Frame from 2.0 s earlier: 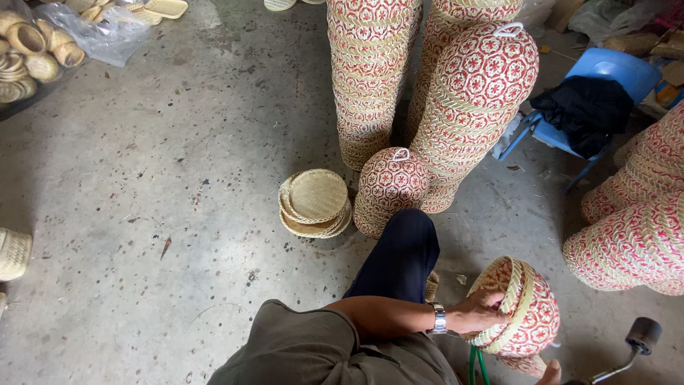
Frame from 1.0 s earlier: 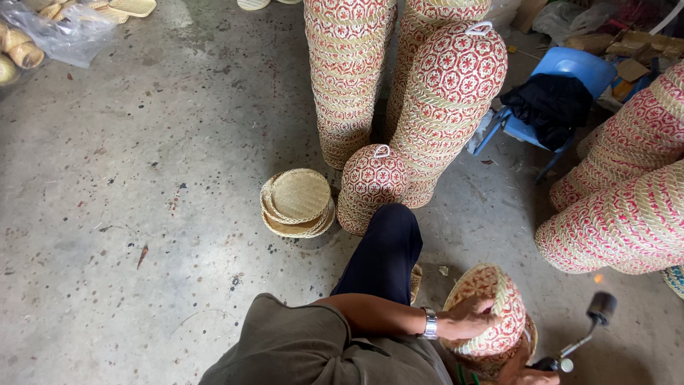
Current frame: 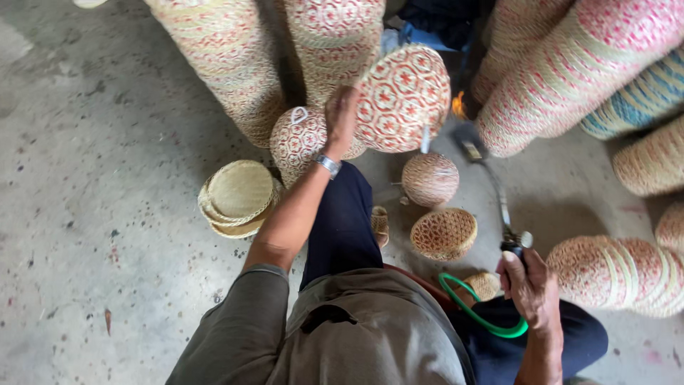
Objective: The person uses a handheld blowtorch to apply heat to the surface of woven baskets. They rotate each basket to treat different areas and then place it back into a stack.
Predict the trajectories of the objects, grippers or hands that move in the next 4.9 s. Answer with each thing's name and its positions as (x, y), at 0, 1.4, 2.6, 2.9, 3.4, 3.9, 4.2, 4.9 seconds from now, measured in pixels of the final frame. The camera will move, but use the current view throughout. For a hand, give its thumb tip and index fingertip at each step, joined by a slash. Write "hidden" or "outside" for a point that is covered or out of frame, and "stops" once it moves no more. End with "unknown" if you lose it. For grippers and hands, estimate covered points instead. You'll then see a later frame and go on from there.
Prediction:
gas blowtorch with green hose: (504, 214) (513, 216) (521, 193) (518, 202) (537, 191) (527, 208) (559, 175) (550, 192)
red-patterned woven dome basket: (401, 98) (407, 80) (416, 111) (414, 98) (419, 90) (418, 91) (433, 123) (429, 111)
left hand: (353, 93)/(359, 99) (341, 73)/(362, 67) (383, 100)/(390, 95) (366, 93)/(374, 90) (369, 85)/(378, 86) (355, 89)/(366, 81) (398, 108)/(407, 116) (391, 102)/(401, 102)
right hand: (510, 252)/(505, 267) (520, 259)/(517, 275) (529, 238)/(540, 235) (527, 244)/(535, 243) (551, 237)/(552, 256) (541, 243)/(539, 265) (570, 213)/(569, 236) (563, 230)/(560, 253)

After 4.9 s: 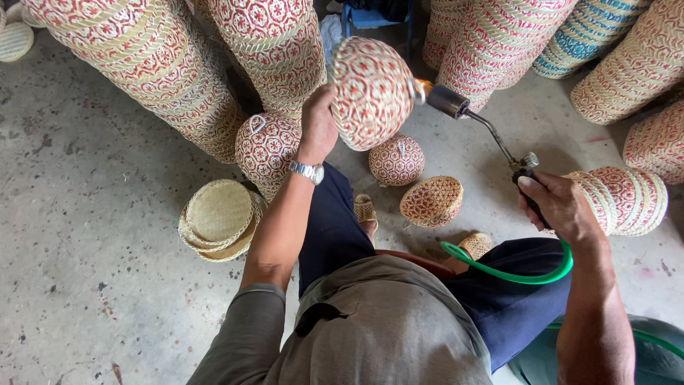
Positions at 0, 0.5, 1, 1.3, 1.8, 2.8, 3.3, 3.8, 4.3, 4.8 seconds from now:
gas blowtorch with green hose: (502, 145) (500, 138) (492, 106) (454, 103) (475, 113) (494, 123) (433, 160) (432, 159) (422, 184) (442, 167)
red-patterned woven dome basket: (370, 93) (355, 70) (380, 82) (400, 92) (389, 100) (425, 179) (408, 132) (384, 110) (352, 97) (356, 94)
left hand: (330, 93)/(340, 91) (363, 132)/(366, 123) (372, 152)/(374, 147) (387, 157)/(391, 150) (404, 171)/(401, 161) (381, 166)/(380, 167) (369, 161)/(365, 145) (358, 158)/(350, 143) (339, 149)/(324, 135) (345, 147)/(336, 140)
right hand: (522, 179)/(524, 201) (516, 170)/(522, 190) (509, 141)/(511, 157) (474, 138)/(478, 138) (466, 155)/(479, 163) (490, 161)/(502, 164) (443, 200)/(453, 198) (441, 198)/(451, 196) (443, 218)/(452, 215) (450, 211)/(459, 209)

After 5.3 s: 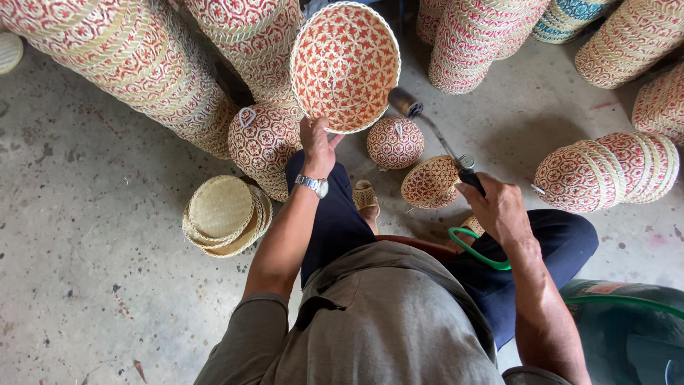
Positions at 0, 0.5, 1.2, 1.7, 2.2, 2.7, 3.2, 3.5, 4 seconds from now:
gas blowtorch with green hose: (448, 148) (468, 138) (488, 136) (482, 112) (484, 105) (511, 116) (499, 124) (484, 124) (474, 128)
red-patterned woven dome basket: (345, 67) (358, 74) (376, 85) (374, 100) (421, 144) (360, 121) (215, 133) (245, 124) (267, 134)
left hand: (326, 119)/(320, 112) (315, 100)/(316, 92) (327, 104)/(327, 106) (335, 140)/(340, 136) (382, 188)/(355, 149) (330, 172)/(328, 162) (174, 180)/(179, 162) (207, 159)/(212, 149) (246, 127)/(209, 123)
right hand: (460, 186)/(473, 187) (477, 177)/(487, 179) (490, 185)/(493, 193) (468, 157)/(476, 164) (461, 150)/(471, 156) (477, 137)/(482, 156) (484, 162)/(485, 180) (471, 161)/(473, 178) (464, 168)/(466, 184)

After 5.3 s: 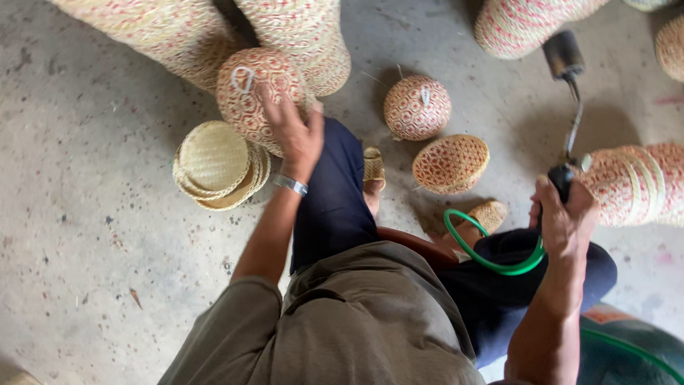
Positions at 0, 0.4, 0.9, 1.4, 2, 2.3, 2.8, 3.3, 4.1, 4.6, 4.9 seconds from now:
gas blowtorch with green hose: (571, 137) (564, 113) (551, 114) (547, 129) (528, 182) (522, 192) (521, 191) (477, 200) (533, 195) (523, 173) (516, 185)
red-patterned woven dome basket: (451, 163) (451, 163) (440, 169) (425, 147) (384, 59) (370, 52) (372, 26) (381, 17) (381, 49) (393, 90) (401, 77)
left hand: (318, 106)/(278, 83) (455, 189)/(456, 164) (445, 189)/(445, 189) (413, 138)/(409, 131) (317, 23)/(313, 60) (283, 30)/(313, 22) (284, 31)/(314, 13) (303, 49)/(334, 29) (294, 19)/(329, 12) (366, 55)/(352, 81) (357, 70)/(365, 84)
right hand: (543, 182)/(542, 193) (542, 158)/(540, 169) (536, 151)/(535, 166) (539, 165)/(531, 183) (534, 231)/(530, 252) (526, 240)/(523, 259) (522, 243)/(519, 262) (490, 245)/(492, 261) (539, 240)/(529, 258) (539, 222)/(537, 242) (531, 233)/(534, 251)

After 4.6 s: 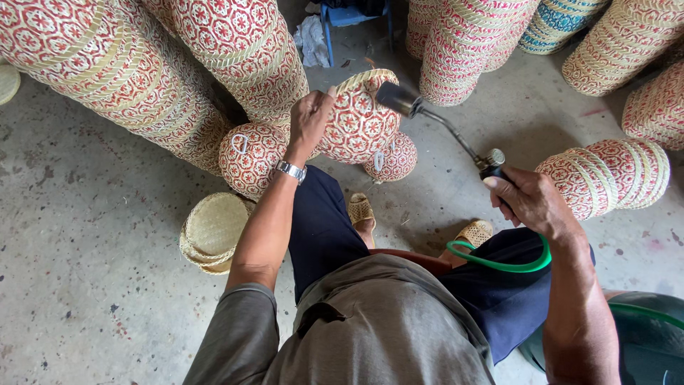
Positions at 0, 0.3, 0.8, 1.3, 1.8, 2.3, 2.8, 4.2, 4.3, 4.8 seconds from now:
gas blowtorch with green hose: (466, 147) (464, 157) (477, 160) (454, 144) (459, 167) (484, 155) (478, 164) (450, 102) (437, 101) (472, 104)
red-patterned woven dome basket: (357, 118) (361, 108) (350, 106) (363, 105) (352, 108) (349, 101) (356, 92) (373, 105) (378, 106) (371, 100)
left hand: (330, 91)/(323, 113) (325, 105)/(333, 114) (303, 112)/(311, 107) (330, 123)/(335, 113) (309, 124)/(313, 113) (298, 108)/(303, 96) (304, 103)/(312, 92) (373, 166)/(378, 157) (377, 169)/(381, 160) (381, 165)/(388, 152)
right hand: (489, 179)/(495, 198) (487, 190)/(496, 207) (496, 194)/(503, 217) (471, 177)/(480, 197) (479, 201)/(486, 219) (501, 185)/(507, 209) (501, 192)/(505, 211) (465, 133)/(477, 145) (455, 133)/(469, 145) (465, 145)/(471, 157)

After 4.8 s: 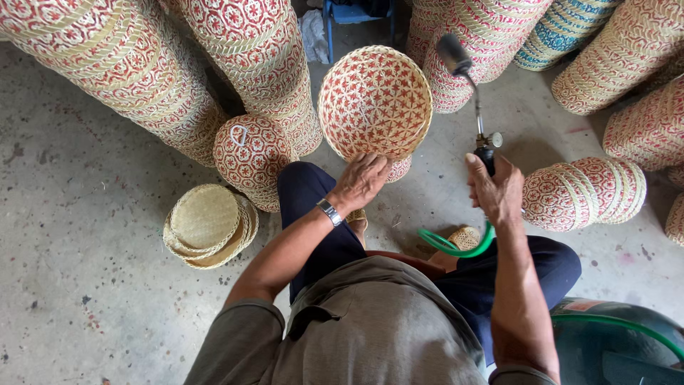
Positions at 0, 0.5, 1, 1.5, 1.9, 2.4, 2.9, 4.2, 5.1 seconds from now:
gas blowtorch with green hose: (478, 115) (501, 116) (489, 126) (435, 166) (423, 179) (440, 174) (437, 165) (465, 159) (459, 157)
red-patterned woven dome basket: (375, 104) (418, 152) (430, 200) (407, 136) (387, 119) (360, 103) (366, 105) (384, 119) (398, 121)
left hand: (381, 169)/(388, 157) (435, 202)/(429, 164) (389, 177)/(383, 178) (366, 166)/(368, 151) (357, 161)/(354, 145) (344, 153)/(331, 137) (345, 156)/(334, 142) (342, 141)/(343, 135) (355, 133)/(357, 124)
right hand: (468, 156)/(473, 168) (468, 158)/(480, 166) (479, 175)/(491, 173) (446, 203)/(459, 205) (437, 210)/(451, 212) (451, 213)/(466, 216) (444, 204)/(458, 210) (472, 200)/(482, 212) (467, 198)/(470, 205)

